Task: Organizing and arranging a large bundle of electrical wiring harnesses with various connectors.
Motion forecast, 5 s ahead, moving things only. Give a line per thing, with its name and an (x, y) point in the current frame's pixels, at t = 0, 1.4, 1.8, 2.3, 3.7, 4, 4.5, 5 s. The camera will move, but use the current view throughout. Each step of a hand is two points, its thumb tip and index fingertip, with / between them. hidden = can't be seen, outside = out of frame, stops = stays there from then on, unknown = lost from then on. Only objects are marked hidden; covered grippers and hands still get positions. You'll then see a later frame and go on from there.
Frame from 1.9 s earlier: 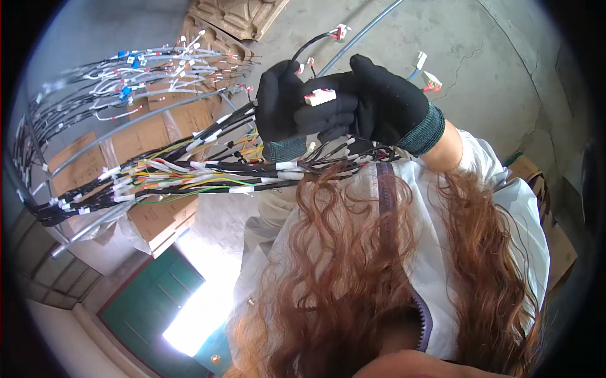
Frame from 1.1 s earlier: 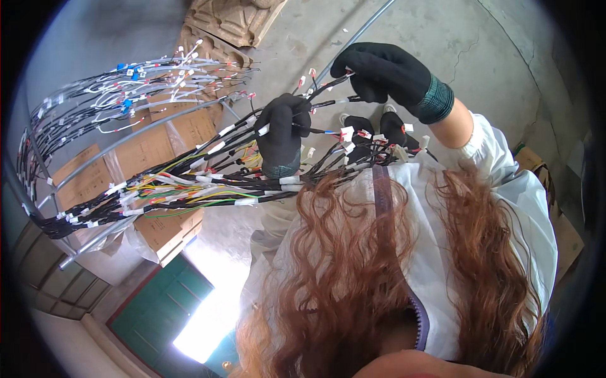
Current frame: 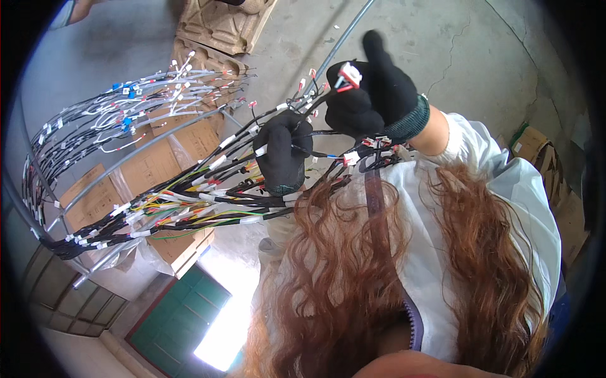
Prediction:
black wiring harness with white connectors: (225, 153) (220, 162) (220, 156) (219, 154) (207, 170) hidden hidden hidden
left hand: (275, 133)/(300, 124) (244, 126)/(271, 124) (244, 128)/(276, 128) (247, 131)/(264, 107) (249, 92)/(261, 71) (304, 104)/(309, 86) (287, 105)/(309, 104) (250, 131)/(304, 130)
right hand: (361, 43)/(371, 107) (395, 66)/(363, 47) (404, 90)/(383, 72) (410, 93)/(385, 77) (325, 143)/(320, 135) (318, 76)/(316, 72) (354, 88)/(339, 70) (336, 52)/(353, 88)

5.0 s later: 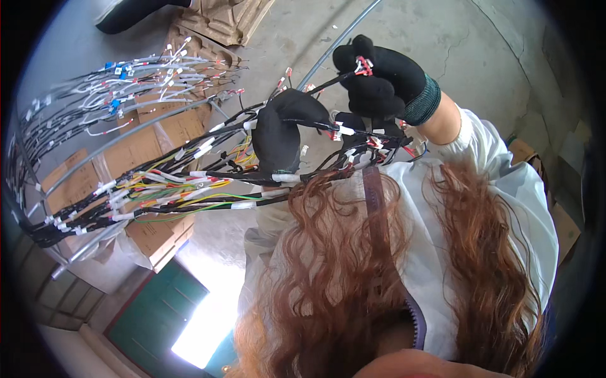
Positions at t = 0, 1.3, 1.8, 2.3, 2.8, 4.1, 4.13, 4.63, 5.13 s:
black wiring harness with white connectors: (213, 137) (221, 127) (217, 103) (210, 113) (207, 113) (192, 106) (195, 102) (195, 122) (199, 121)
left hand: (259, 110)/(313, 116) (288, 95)/(303, 93) (280, 61)/(309, 75) (302, 75)/(314, 76) (287, 69)/(311, 73) (238, 66)/(252, 50) (230, 69)/(249, 52) (225, 103)/(248, 81) (228, 105)/(254, 87)
right hand: (363, 40)/(375, 76) (344, 94)/(343, 63) (362, 96)/(353, 68) (350, 125)/(335, 118) (353, 126)/(325, 94) (371, 118)/(356, 101) (370, 104)/(357, 88) (374, 43)/(350, 39) (382, 113)/(379, 90)

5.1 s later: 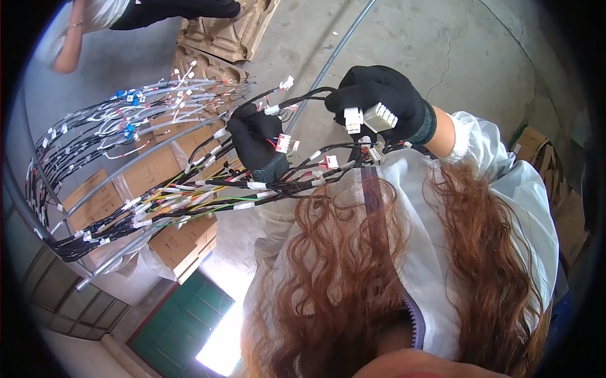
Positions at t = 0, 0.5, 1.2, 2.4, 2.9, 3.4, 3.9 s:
left hand: (227, 129)/(248, 110) (244, 129)/(276, 121) (220, 133)/(224, 100) (257, 121)/(269, 114) (253, 122)/(267, 113) (255, 118)/(267, 110) (251, 126)/(265, 114)
right hand: (351, 123)/(340, 104) (351, 127)/(333, 110) (351, 55)/(351, 41) (327, 122)/(321, 125) (322, 145)/(305, 144) (313, 143)/(283, 116) (293, 143)/(284, 137)

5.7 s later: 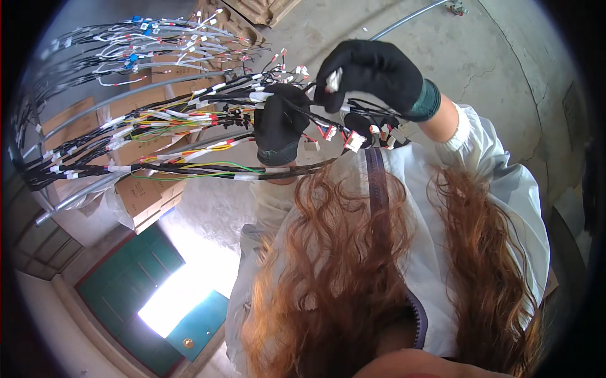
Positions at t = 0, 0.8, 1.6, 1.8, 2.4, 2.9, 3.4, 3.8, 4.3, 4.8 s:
black wiring harness with white connectors: (208, 99) (210, 94) (207, 93) (209, 92) (204, 92) (202, 97) (203, 96) (200, 93) (202, 91) (219, 91)
black wiring harness with green and yellow wires: (194, 170) (203, 164) (202, 162) (201, 160) (200, 155) (203, 164) (202, 165) (201, 159) (197, 157) (191, 162)
left hand: (274, 99)/(280, 85) (282, 75)/(299, 65) (280, 73)/(296, 61) (282, 68)/(295, 57) (264, 61)/(283, 47) (268, 64)/(285, 51) (264, 62)/(279, 49) (267, 62)/(283, 48) (268, 58)/(281, 46) (265, 74)/(273, 63)
right hand: (351, 78)/(328, 81) (331, 128)/(315, 114) (333, 120)/(320, 101) (324, 119)/(309, 97) (346, 112)/(333, 96) (328, 138)/(314, 131) (331, 129)/(312, 120) (321, 142)/(300, 113) (310, 121)/(301, 104) (399, 22)/(377, 4)

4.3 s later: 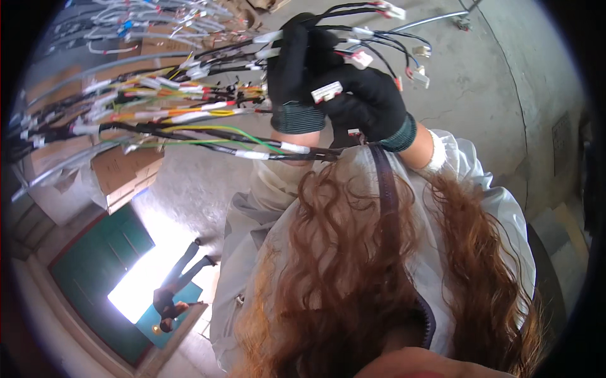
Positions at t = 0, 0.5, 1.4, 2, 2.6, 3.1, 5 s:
black wiring harness with white connectors: (208, 59) (227, 62) (214, 70) (223, 65) (223, 61) (223, 61) (209, 66)
black wiring harness with green and yellow wires: (189, 135) (181, 142) (179, 150) (177, 146) (168, 144) (166, 146) (186, 96)
left hand: (289, 35)/(305, 25) (278, 53)/(288, 43) (271, 67)/(280, 61) (271, 67)/(281, 58) (286, 69)/(288, 58) (273, 72)/(279, 63) (277, 21)/(296, 22)
right hand: (326, 110)/(320, 90) (429, 28)/(409, 6) (394, 140)/(385, 60) (377, 88)/(361, 48) (340, 67)/(333, 45) (332, 61)/(326, 55) (358, 44)/(345, 35)

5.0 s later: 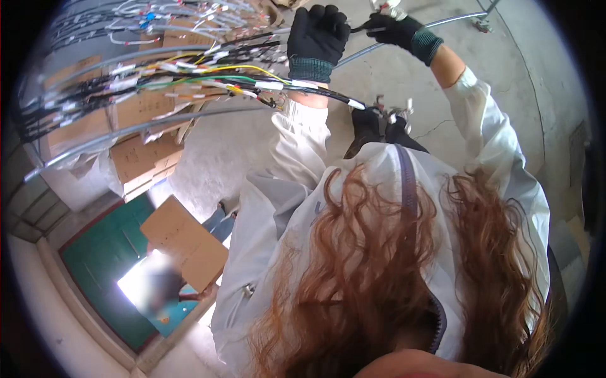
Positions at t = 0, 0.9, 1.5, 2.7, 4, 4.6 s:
black wiring harness with green and yellow wires: (208, 77) (238, 22) (267, 28) (289, 23) outside (309, 5)
left hand: (298, 11)/(316, 12) (402, 60)/(403, 59) (389, 68)/(393, 73) (400, 95)/(404, 89) (400, 10)/(400, 10) (385, 18)/(385, 18)
right hand: (378, 38)/(364, 28) (438, 62)/(433, 56) (474, 78)/(460, 66) (471, 92)/(473, 73) (469, 154)/(468, 116) (451, 135)/(450, 115)

